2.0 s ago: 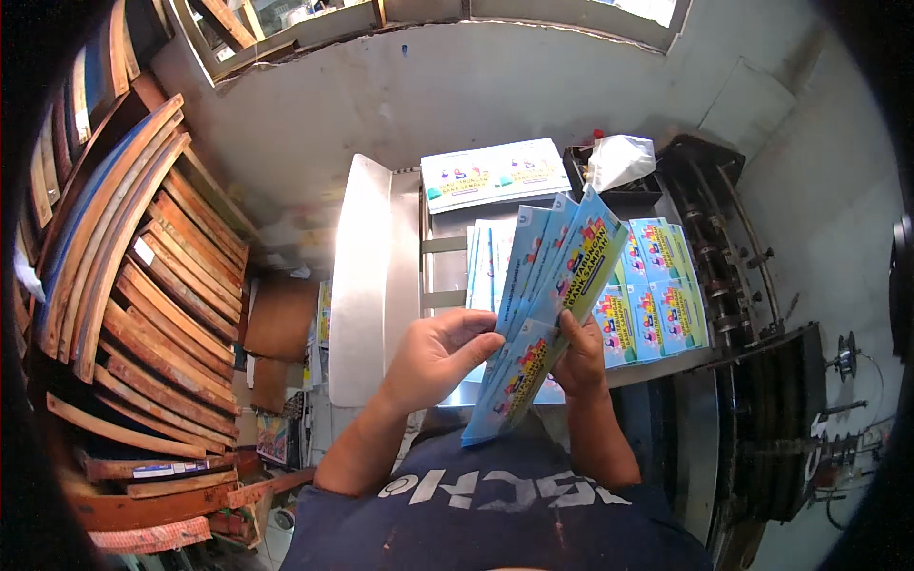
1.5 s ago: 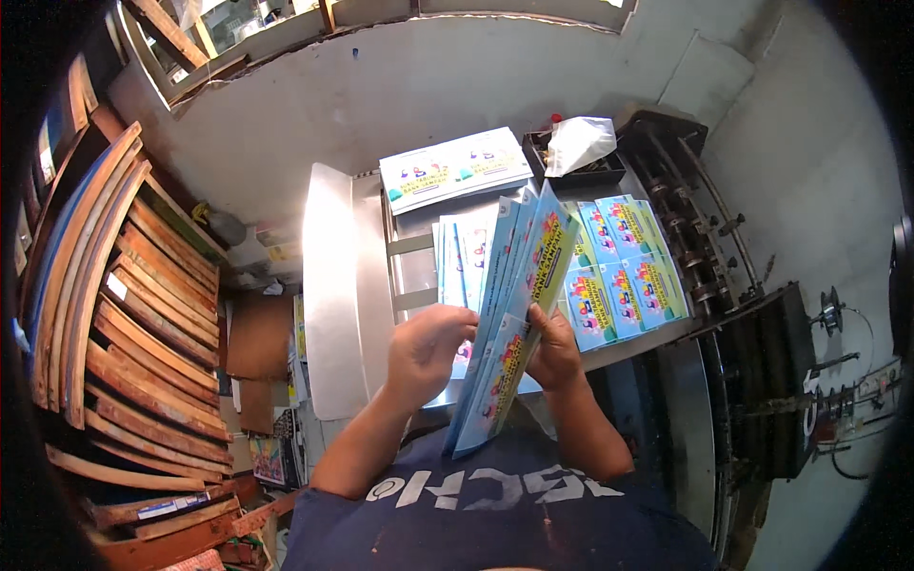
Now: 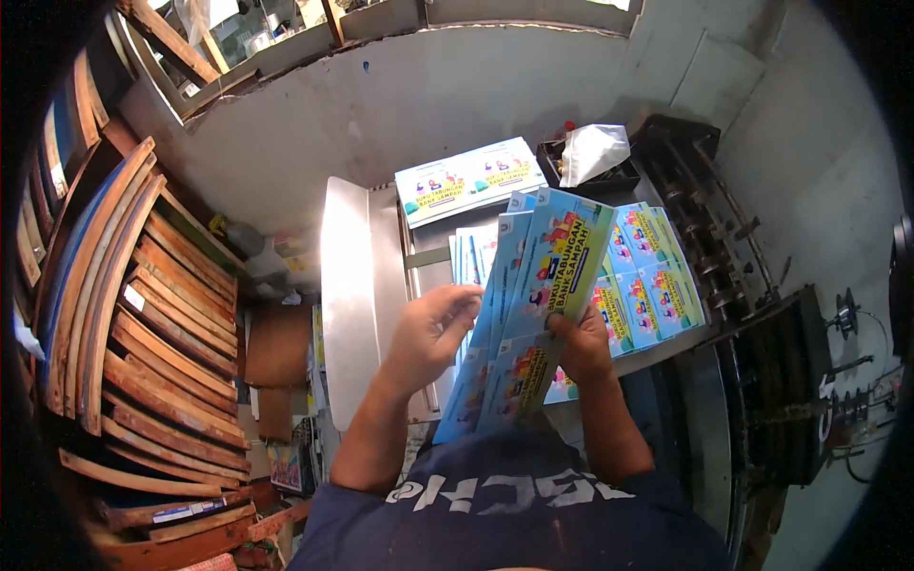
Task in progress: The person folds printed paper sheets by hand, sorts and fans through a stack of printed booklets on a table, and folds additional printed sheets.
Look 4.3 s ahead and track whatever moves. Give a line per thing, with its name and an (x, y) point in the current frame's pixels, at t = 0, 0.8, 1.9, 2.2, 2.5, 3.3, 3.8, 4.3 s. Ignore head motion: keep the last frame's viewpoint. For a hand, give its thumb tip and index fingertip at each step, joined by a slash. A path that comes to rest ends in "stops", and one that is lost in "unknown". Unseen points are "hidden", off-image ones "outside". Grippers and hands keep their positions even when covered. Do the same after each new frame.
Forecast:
bunch of blue printed booklets: (526, 321) (506, 335) (544, 320) (446, 308) (403, 360) (412, 341) stops
left hand: (476, 316)/(484, 296) (483, 326)/(474, 318) (368, 296)/(361, 281) (435, 338)/(438, 314) (385, 361)/(365, 344) (501, 343)/(491, 314) (479, 303)/(479, 294) (420, 314)/(419, 301)
right hand: (554, 316)/(543, 291) (537, 326)/(524, 305) (569, 306)/(554, 275) (467, 310)/(475, 271) (490, 344)/(517, 292) (501, 333)/(544, 286) (501, 327)/(534, 288) (506, 319)/(510, 280)

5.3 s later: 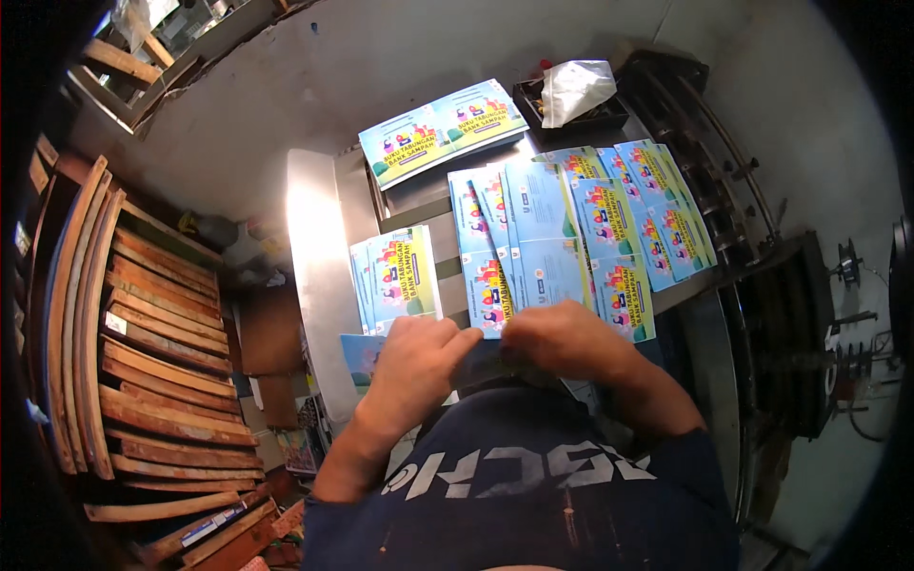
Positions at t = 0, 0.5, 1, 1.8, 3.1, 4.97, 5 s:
blue and yellow printed booklet: (464, 357) (465, 383) (355, 312) (397, 305) stops
blue and yellow printed booklet: hidden hidden hidden (476, 251) (493, 406) (543, 420) (543, 431)
left hand: (458, 358)/(475, 336) (481, 390)/(506, 379) (355, 310)/(344, 288) (488, 263)/(458, 237) (464, 374)/(493, 361) (514, 392)/(516, 380) (523, 396)/(526, 382)
right hand: (510, 347)/(514, 335) (543, 388)/(542, 381) (589, 387)/(600, 374) (523, 305)/(528, 272) (541, 378)/(527, 372) (519, 385)/(523, 363) (518, 384)/(524, 365)

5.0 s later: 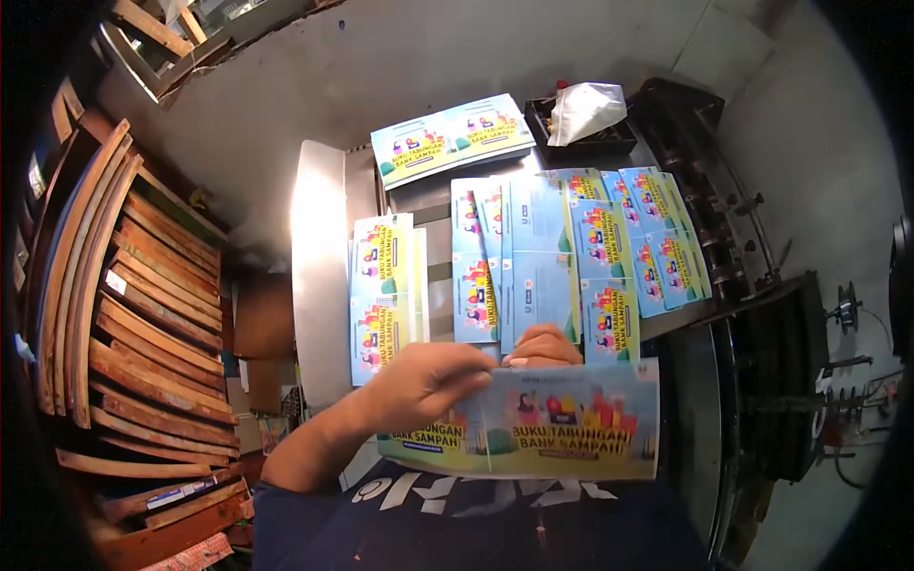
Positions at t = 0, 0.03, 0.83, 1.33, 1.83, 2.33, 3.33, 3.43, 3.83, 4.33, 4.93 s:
blue and yellow printed booklet: (507, 421) (505, 432) (386, 301) (374, 299) (374, 299) hidden hidden hidden hidden hidden hidden
blue and yellow printed booklet: hidden hidden hidden (536, 260) (493, 278) (376, 304) stops
few light blue booklets: hidden hidden hidden hidden hidden (567, 276) (568, 263) (583, 264) (666, 266) (722, 296) (681, 249)
stack of colorful printed booklets: (497, 260) (497, 260) (497, 260) (497, 260) (497, 260) (497, 260) (497, 260) (497, 260) (522, 252) (586, 241) (535, 248)
left hand: (483, 393)/(488, 382) (491, 397)/(497, 385) (405, 291)/(393, 264) (428, 327)/(410, 283) (470, 286)/(475, 277) (546, 284)/(517, 261) (581, 275)/(577, 255) (588, 284)/(585, 265) (488, 258)/(473, 249) (573, 237)/(569, 238) (515, 251)/(510, 244)
right hand: (490, 388)/(496, 365) (489, 386)/(496, 366) (504, 300)/(551, 253) (578, 283)/(582, 257) (596, 290)/(628, 255) (576, 304)/(580, 274) (568, 295)/(575, 264) (591, 288)/(594, 265) (680, 292)/(677, 272) (728, 328)/(730, 308) (662, 262)/(671, 241)

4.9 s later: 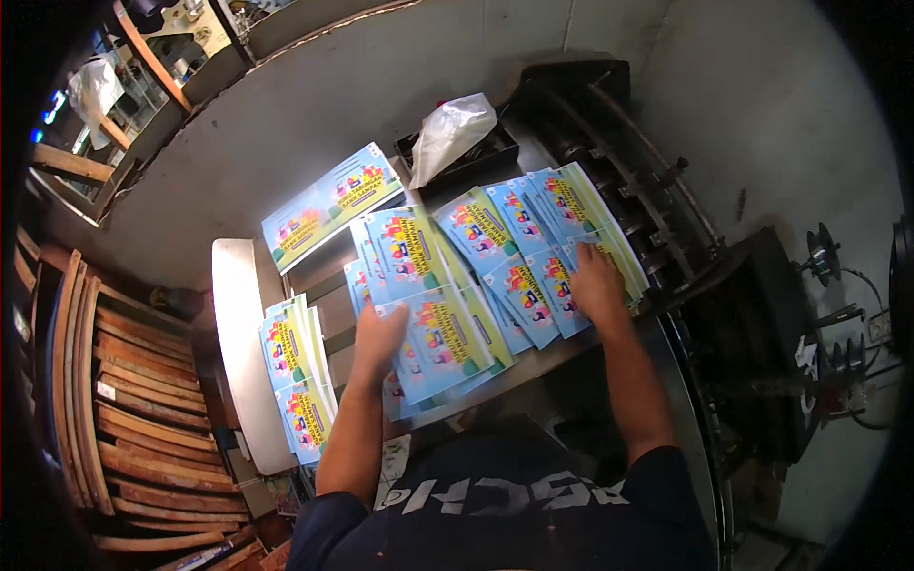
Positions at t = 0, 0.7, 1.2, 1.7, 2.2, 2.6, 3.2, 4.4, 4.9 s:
stack of colorful printed booklets: (421, 300) (269, 357) (215, 339) (387, 358) (418, 338) (417, 350) (418, 379) (416, 371) (442, 363)
left hand: (401, 309)/(400, 300) (246, 381)/(237, 359) (210, 352)/(205, 336) (366, 366)/(366, 349) (402, 349)/(388, 330) (360, 374)/(374, 332) (388, 397)/(394, 371) (393, 373)/(403, 361) (406, 365)/(409, 329)
right hand: (576, 271)/(585, 244) (441, 426)/(426, 402) (426, 422)/(421, 362) (544, 359)/(541, 337) (406, 437)/(415, 382) (477, 372)/(520, 288) (483, 374)/(465, 333) (548, 423)/(542, 395) (540, 386)/(536, 377)

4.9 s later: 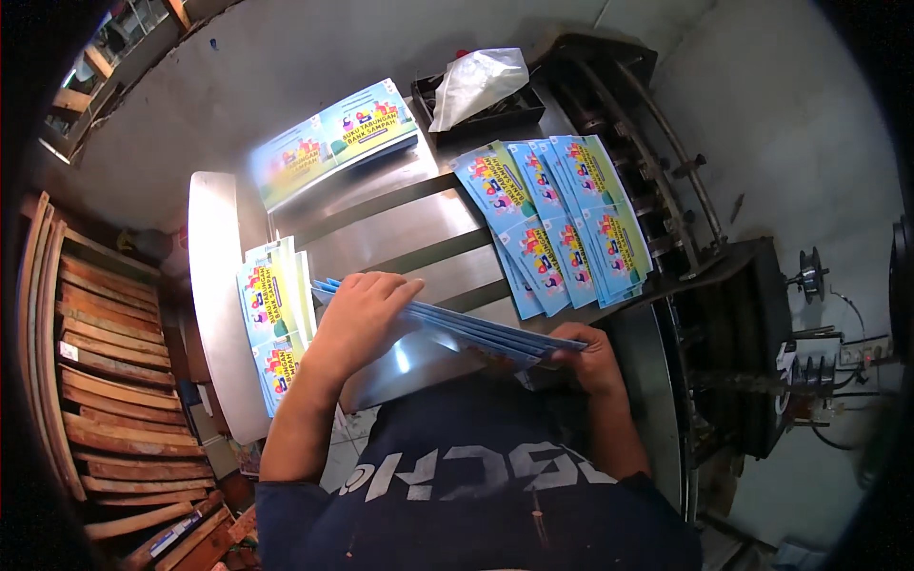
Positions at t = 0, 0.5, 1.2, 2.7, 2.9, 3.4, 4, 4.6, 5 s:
stack of colorful printed booklets: (450, 323) (421, 333) (401, 352) (380, 311) (396, 302) (426, 287) (433, 288) (424, 288) (416, 290)
left hand: (410, 323)/(420, 283) (396, 337)/(400, 319) (324, 422)/(313, 410) (345, 341)/(366, 336) (394, 321)/(405, 314) (423, 294)/(424, 281) (423, 299)/(409, 276) (423, 296)/(403, 282) (411, 298)/(391, 285)
right hand: (550, 355)/(545, 345) (694, 268)/(692, 252) (516, 187)/(505, 186) (408, 291)/(410, 262) (429, 291)/(445, 252) (582, 238)/(602, 213) (488, 272)/(517, 232) (451, 305)/(461, 281) (529, 243)/(550, 220)

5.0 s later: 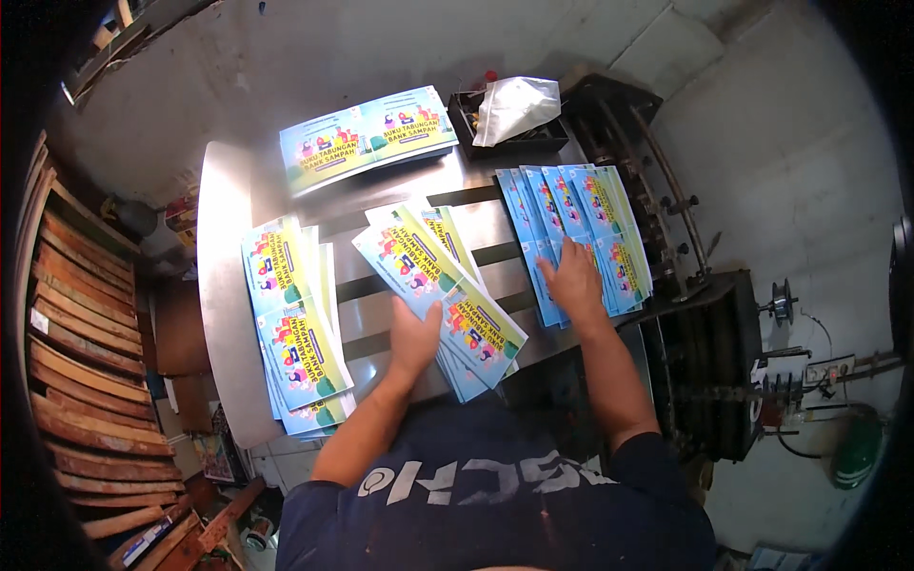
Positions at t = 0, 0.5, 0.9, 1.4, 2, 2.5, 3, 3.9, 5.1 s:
stack of colorful printed booklets: (440, 295) (465, 288) (474, 284) (456, 294) (415, 284) (401, 288) (426, 291) (466, 246) (485, 304)
batch of overlapping blue booklets: (574, 240) (590, 236) (541, 259) (506, 267) (582, 260) (466, 282) (559, 247) (484, 248) (497, 305)
left hand: (435, 302)/(414, 288) (457, 296)/(438, 282) (481, 289)/(465, 269) (451, 287)/(432, 266) (410, 286)/(397, 262) (411, 279)/(403, 271) (414, 284)/(403, 268) (453, 324)/(436, 269) (469, 331)/(460, 296)
right hand: (547, 261)/(568, 242) (579, 261)/(611, 223) (515, 314)/(523, 280) (509, 264)/(539, 244) (601, 272)/(595, 259) (483, 271)/(478, 265) (573, 249)/(562, 240) (506, 308)/(501, 252) (499, 328)/(529, 253)

